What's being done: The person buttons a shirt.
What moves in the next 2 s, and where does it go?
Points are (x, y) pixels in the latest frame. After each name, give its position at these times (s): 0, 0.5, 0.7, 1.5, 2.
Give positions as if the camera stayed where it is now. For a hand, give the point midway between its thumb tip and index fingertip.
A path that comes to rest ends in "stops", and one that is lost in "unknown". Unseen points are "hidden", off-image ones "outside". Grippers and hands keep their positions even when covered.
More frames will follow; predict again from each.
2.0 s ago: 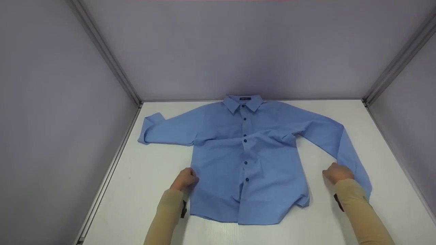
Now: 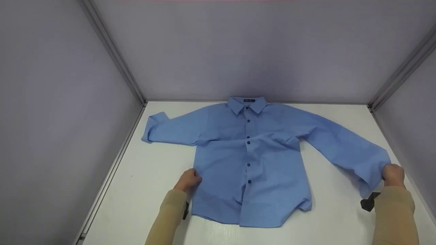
left hand: (197, 179) (197, 179) (197, 179) (199, 159) (203, 156)

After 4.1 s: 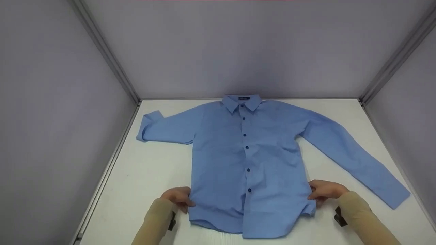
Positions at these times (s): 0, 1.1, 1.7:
left hand: (190, 204) (241, 201) (246, 211)
right hand: (308, 197) (283, 178) (282, 178)

